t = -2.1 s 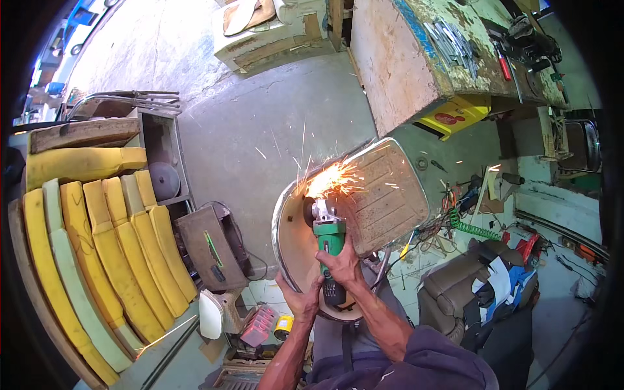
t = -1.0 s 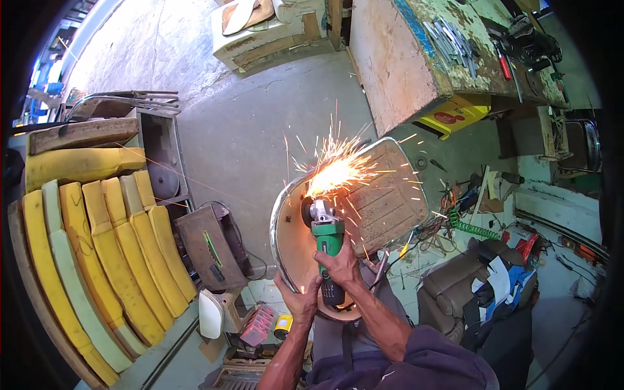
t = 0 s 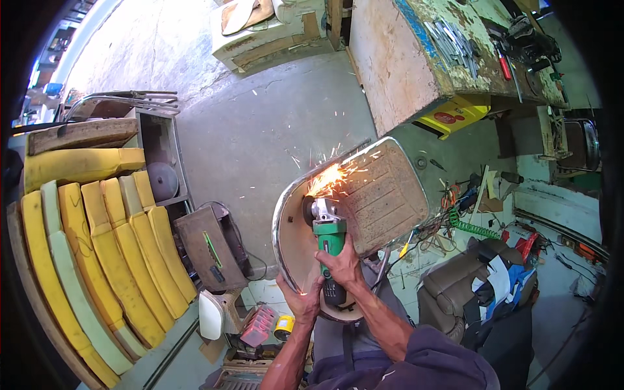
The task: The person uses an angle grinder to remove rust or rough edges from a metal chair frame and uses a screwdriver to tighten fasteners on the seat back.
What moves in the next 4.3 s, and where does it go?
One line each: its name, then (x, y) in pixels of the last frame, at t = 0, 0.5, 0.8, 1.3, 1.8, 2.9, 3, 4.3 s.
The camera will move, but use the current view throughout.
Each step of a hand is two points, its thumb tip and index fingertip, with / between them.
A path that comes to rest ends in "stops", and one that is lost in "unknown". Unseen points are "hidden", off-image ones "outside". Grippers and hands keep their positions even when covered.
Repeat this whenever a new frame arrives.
green angle grinder: (330, 238) (331, 240) (331, 240) (351, 244) (396, 290) (390, 293) stops
metal folding chair: (355, 208) (355, 207) (354, 207) (340, 189) (345, 228) stops
left hand: (323, 276)/(289, 265) (324, 277)/(289, 266) (323, 277)/(288, 265) (322, 277)/(290, 265) (299, 270)/(283, 264) stops
right hand: (318, 254)/(337, 237) (318, 254)/(339, 237) (318, 253)/(337, 238) (337, 254)/(355, 237) (392, 306)/(405, 283) (389, 311)/(401, 289) (389, 311)/(401, 289) (392, 306)/(402, 283)

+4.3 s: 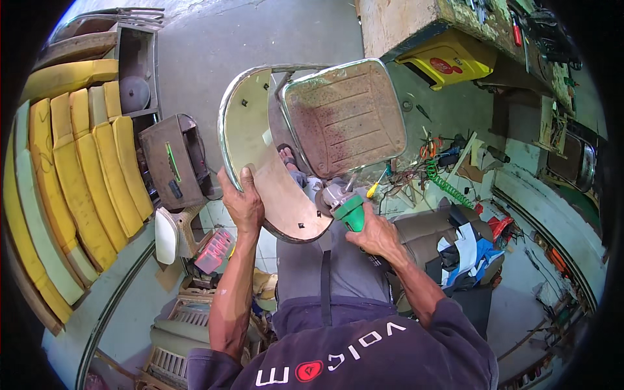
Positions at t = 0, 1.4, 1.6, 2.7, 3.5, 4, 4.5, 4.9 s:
green angle grinder: (352, 215) (342, 229) stops
right hand: (352, 235)/(366, 212) (341, 252)/(356, 222) (341, 251)/(355, 221) (342, 252)/(356, 225) (342, 255)/(356, 226) stops

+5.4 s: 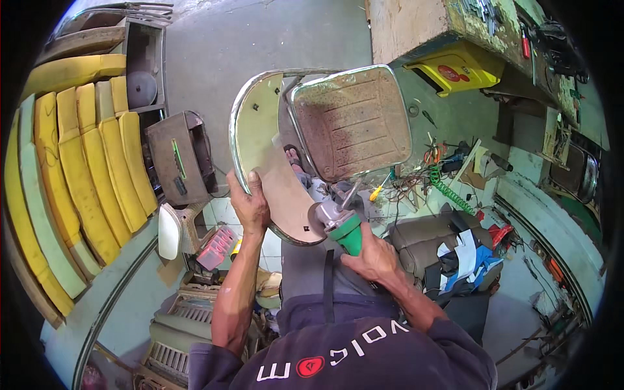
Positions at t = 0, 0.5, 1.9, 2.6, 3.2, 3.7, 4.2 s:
green angle grinder: (348, 235) (345, 237) (359, 225) (365, 221) (408, 215) (414, 218) (441, 230)
metal folding chair: (316, 139) (316, 138) (315, 139) (319, 139) (268, 119) (298, 101) (308, 87)
left hand: (253, 171)/(241, 166) (253, 171)/(244, 166) (253, 171)/(243, 167) (250, 170)/(240, 163) (199, 179)/(196, 180) (268, 166)/(261, 168) (403, 276)/(426, 261)
right hand: (346, 258)/(362, 230) (344, 259)/(360, 232) (357, 244)/(372, 221) (362, 239)/(378, 216) (396, 222)/(411, 205) (403, 225)/(408, 206) (443, 223)/(429, 217)

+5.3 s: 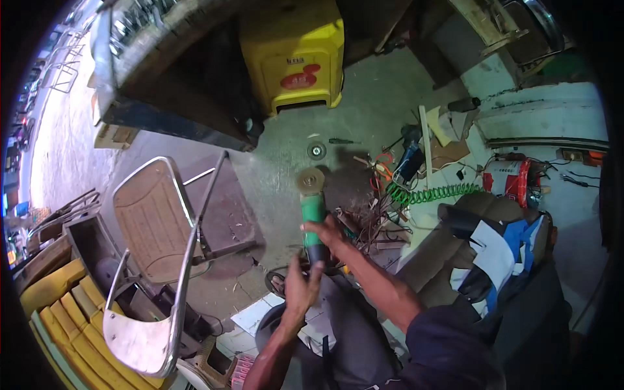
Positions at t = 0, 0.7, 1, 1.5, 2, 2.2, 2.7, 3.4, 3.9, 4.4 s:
green angle grinder: (313, 214) (267, 163) (275, 169) (281, 173) stops
metal folding chair: (166, 253) (166, 253) (166, 253) (166, 253) (166, 253) (166, 253) (138, 257) (136, 258) (137, 254) (135, 247)
yellow-handled screwdriver: (345, 258) (345, 258) (345, 258) (345, 258) (347, 259) (309, 253) (232, 309) (231, 311) (229, 308) (229, 304)
left hand: (315, 267)/(301, 257) (261, 266)/(258, 259) (238, 285)/(229, 272) (214, 264)/(208, 258) (142, 283)/(138, 275) (156, 303)/(152, 284) (148, 306)/(134, 293) (153, 304)/(139, 295) (151, 302)/(136, 290) (164, 273)/(146, 275)
right hand: (302, 228)/(307, 221) (265, 174)/(277, 160) (275, 192)/(284, 180) (352, 255)/(356, 252) (345, 264)/(352, 257) (314, 276)/(318, 262) (252, 319)/(243, 320) (251, 319)/(241, 323) (249, 324)/(239, 311) (243, 318)/(241, 310)

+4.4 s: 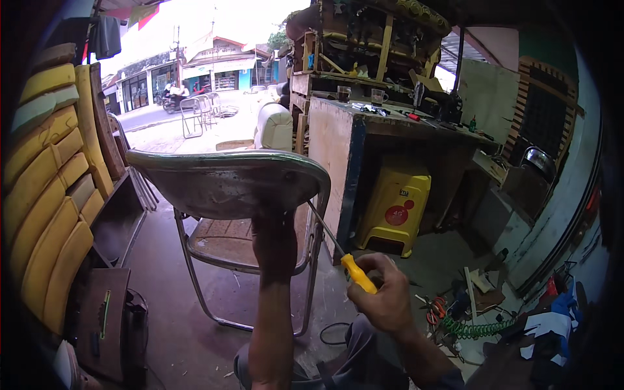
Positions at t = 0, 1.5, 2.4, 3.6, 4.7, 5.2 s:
metal folding chair: (239, 207) (247, 211) (249, 212) (251, 210) (260, 222) (256, 197)
yellow-handled screwdriver: (346, 258) (351, 258) (354, 259) (390, 257) (372, 254) (381, 260)
left hand: (285, 212)/(274, 193) (319, 217)/(307, 200) (316, 211)/(307, 201) (305, 202)/(312, 189) (309, 208)/(311, 209) (304, 190)/(330, 196)
right hand: (355, 278)/(360, 265) (355, 278)/(362, 259) (364, 273)/(356, 263) (391, 275)/(389, 262) (368, 278)/(380, 247) (388, 272)/(386, 262)

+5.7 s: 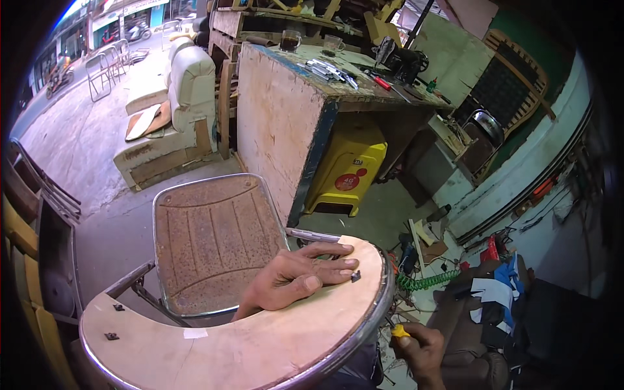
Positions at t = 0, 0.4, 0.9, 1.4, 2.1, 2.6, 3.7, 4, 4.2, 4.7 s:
metal folding chair: (224, 288) (215, 286) (222, 291) (193, 290) (243, 263) (242, 276) (219, 262) stops
yellow-handled screwdriver: (399, 331) (426, 331) (400, 250) (321, 166) (356, 314) (373, 338) (300, 358) stops
left hand: (316, 285)/(345, 274) (245, 270)/(271, 262) (118, 313)/(126, 294) (98, 339)/(100, 309) (265, 323)/(245, 319) (303, 316)/(292, 318) (219, 300)/(201, 298) stops
right hand: (401, 337)/(400, 329) (416, 341)/(421, 330) (380, 264)/(378, 250) (324, 172)/(307, 170) (363, 331)/(363, 316) (374, 354)/(382, 339) (309, 374)/(315, 363) (310, 375)/(315, 366) (311, 370)/(316, 361) (310, 380)/(313, 359)

